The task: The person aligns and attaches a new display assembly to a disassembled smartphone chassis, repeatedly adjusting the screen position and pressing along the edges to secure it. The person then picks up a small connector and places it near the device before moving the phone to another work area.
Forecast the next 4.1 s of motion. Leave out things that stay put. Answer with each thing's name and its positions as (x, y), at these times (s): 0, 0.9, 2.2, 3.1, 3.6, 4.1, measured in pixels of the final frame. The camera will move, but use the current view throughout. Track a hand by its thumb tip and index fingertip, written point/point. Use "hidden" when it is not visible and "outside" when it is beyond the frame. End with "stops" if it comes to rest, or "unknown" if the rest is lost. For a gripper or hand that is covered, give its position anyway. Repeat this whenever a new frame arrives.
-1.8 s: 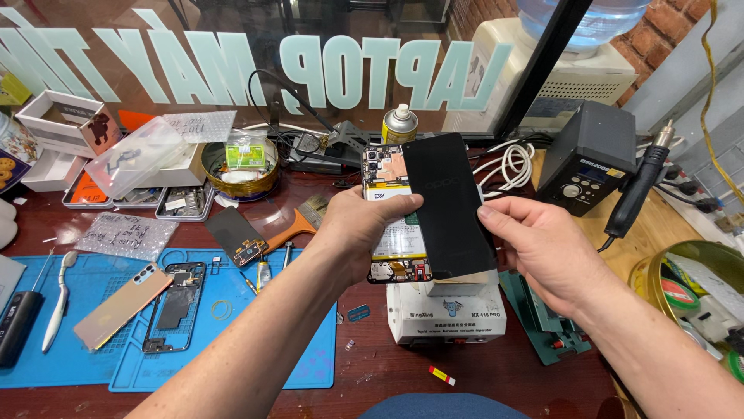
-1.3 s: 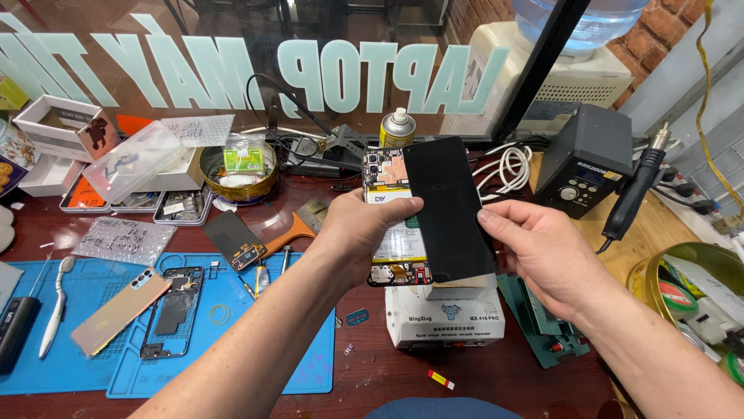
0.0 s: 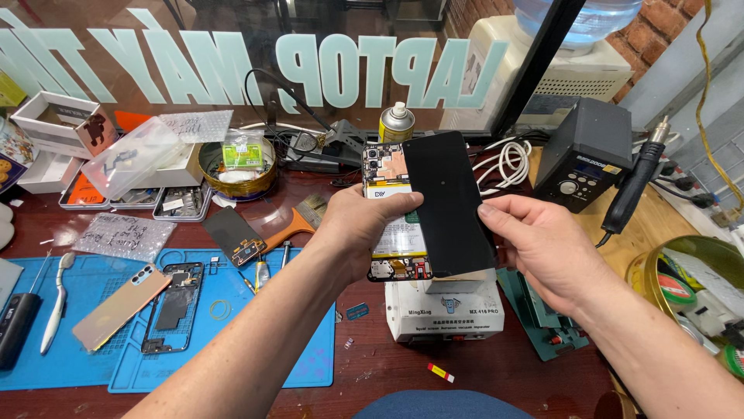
open smartphone chassis with battery: (395, 213) (380, 215) (366, 194) (407, 203) (407, 207) (402, 208)
black phone display panel: (450, 204) (434, 204) (415, 184) (460, 195) (460, 198) (455, 199)
left hand: (417, 199)/(411, 192) (401, 201)/(397, 195) (384, 181)/(379, 178) (430, 190)/(424, 183) (429, 192)/(422, 186) (424, 194)/(416, 188)
right hand: (488, 210)/(471, 214) (471, 208)/(457, 213) (450, 188)/(440, 191) (498, 199)/(480, 202) (498, 204)/(480, 207) (493, 204)/(475, 207)

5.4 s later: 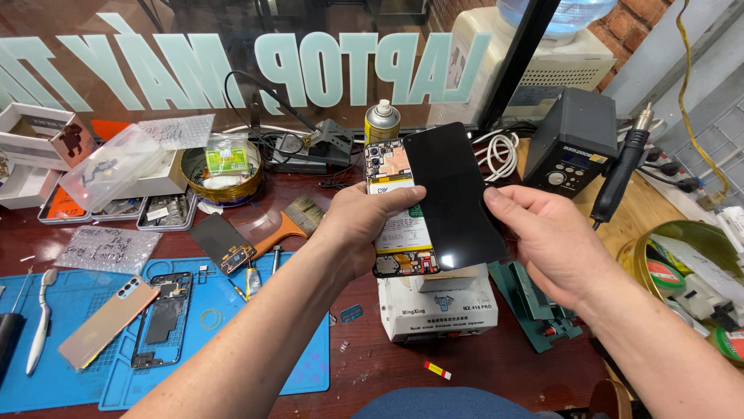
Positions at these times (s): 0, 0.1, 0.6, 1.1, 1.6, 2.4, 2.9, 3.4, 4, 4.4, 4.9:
right hand: (493, 194)/(474, 206) (493, 191)/(471, 203) (501, 181)/(468, 199) stops

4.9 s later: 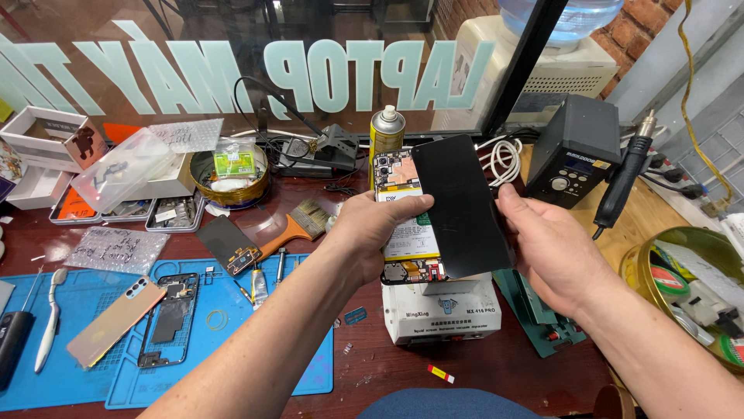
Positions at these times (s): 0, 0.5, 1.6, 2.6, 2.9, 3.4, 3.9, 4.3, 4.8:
right hand: (508, 189)/(476, 208) (509, 189)/(474, 208) (508, 190)/(474, 206) (506, 190)/(469, 207) (504, 189)/(468, 208) (488, 211)/(471, 219) stops

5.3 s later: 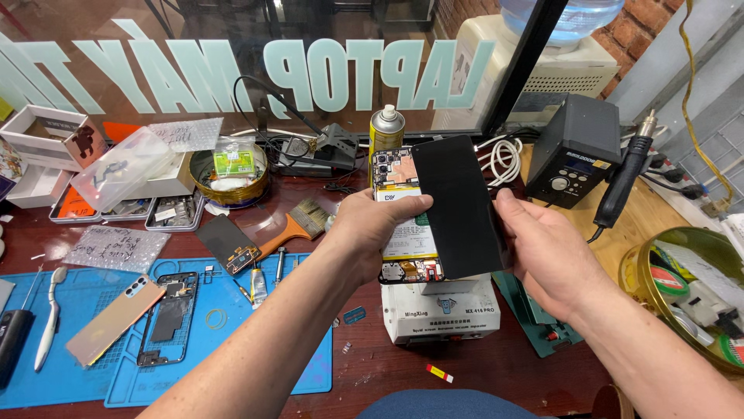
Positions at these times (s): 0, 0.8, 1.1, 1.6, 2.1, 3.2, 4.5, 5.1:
open smartphone chassis with battery: (407, 215) (403, 219) (405, 219) (407, 220) (406, 219) (407, 221) (430, 225) (425, 232)
black phone display panel: (458, 207) (456, 207) (458, 208) (460, 209) (459, 210) (460, 211) (467, 224) (464, 228)
left hand: (427, 202)/(420, 197) (422, 202)/(418, 198) (424, 203)/(416, 200) (427, 204)/(419, 201) (426, 205)/(417, 201) (427, 207)/(417, 204) (431, 214)/(424, 212) (426, 215)/(413, 222)
right hand: (505, 192)/(472, 212) (508, 194)/(477, 208) (501, 200)/(477, 212) (497, 202)/(476, 209) (497, 205)/(476, 210) (498, 205)/(476, 211) (484, 229)/(474, 225) (479, 231)/(473, 231)

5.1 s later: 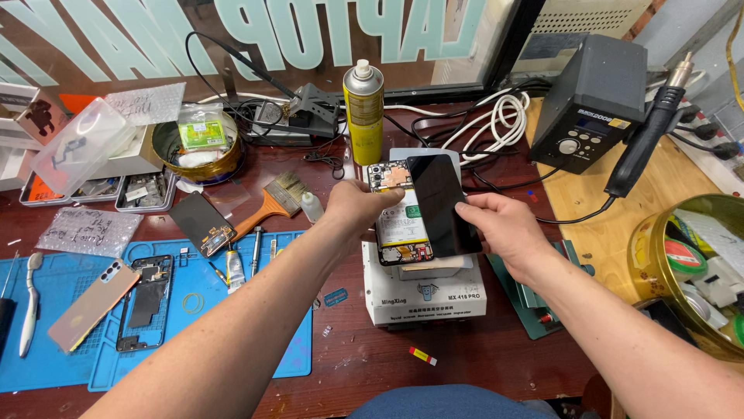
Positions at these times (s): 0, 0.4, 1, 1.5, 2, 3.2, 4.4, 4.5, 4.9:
small yellow and silver glue tube: (235, 270) (229, 266) (222, 260) (193, 245) (269, 234) (339, 229) (251, 274) (254, 272) (215, 264)
small white glue cap: hidden (296, 241) (276, 235) (259, 229) (288, 152) (359, 146) (276, 247) (276, 244) (219, 238)
left hand: (401, 192)/(390, 198) (282, 224)/(280, 229) (227, 258)/(219, 255) (201, 225)/(206, 222) (287, 219)/(297, 199) (358, 224)/(360, 194) (269, 274)/(268, 244) (264, 274)/(263, 256) (221, 259)/(215, 252)
right hand: (462, 208)/(457, 207) (481, 161)/(483, 164) (286, 250)/(272, 234) (263, 231)/(264, 223) (287, 152)/(291, 132) (355, 156)/(354, 134) (265, 230)/(296, 245) (264, 221)/(290, 246) (299, 259)/(306, 263)

